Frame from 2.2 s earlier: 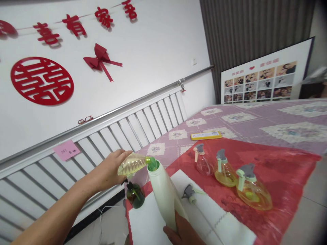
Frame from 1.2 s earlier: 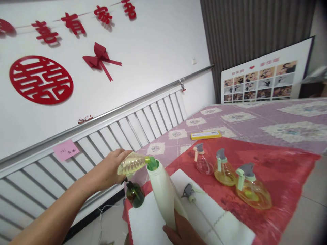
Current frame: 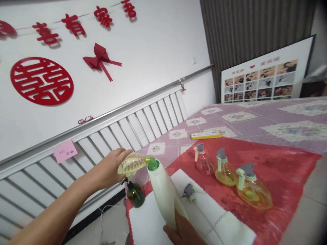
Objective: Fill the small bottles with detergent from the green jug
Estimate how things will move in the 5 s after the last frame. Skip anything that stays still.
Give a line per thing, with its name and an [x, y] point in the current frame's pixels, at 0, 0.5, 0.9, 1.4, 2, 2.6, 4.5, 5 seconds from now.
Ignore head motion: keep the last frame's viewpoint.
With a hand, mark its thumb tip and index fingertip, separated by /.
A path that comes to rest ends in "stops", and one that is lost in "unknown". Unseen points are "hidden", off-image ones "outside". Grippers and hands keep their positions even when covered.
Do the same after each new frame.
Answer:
ribbed yellow bottle: [131, 164] [131, 164] [132, 163] [132, 163] [132, 163] [133, 161] [124, 187] [140, 229]
pale green detergent jug: [167, 198] [167, 198] [167, 198] [166, 198] [166, 199] hidden [159, 193] [150, 192]
left hand: [123, 172]/[133, 151] [123, 172]/[134, 151] [123, 172]/[133, 150] [123, 172]/[134, 151] [123, 171]/[134, 149] [121, 169]/[136, 148] [126, 193]/[119, 173] [136, 235]/[139, 222]

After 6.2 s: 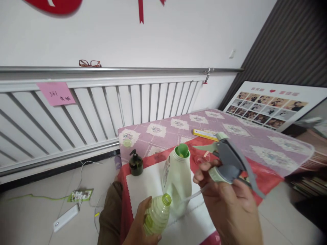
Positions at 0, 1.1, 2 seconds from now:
ribbed yellow bottle: [157, 215] [157, 216] [150, 212]
grey spray head with tube: [227, 165] [190, 174] [169, 194]
left hand: [157, 233]/[150, 197] [156, 234]/[149, 199] [149, 229]/[143, 196]
right hand: [216, 174]/[214, 167] [183, 185]/[179, 172] [160, 206]/[159, 195]

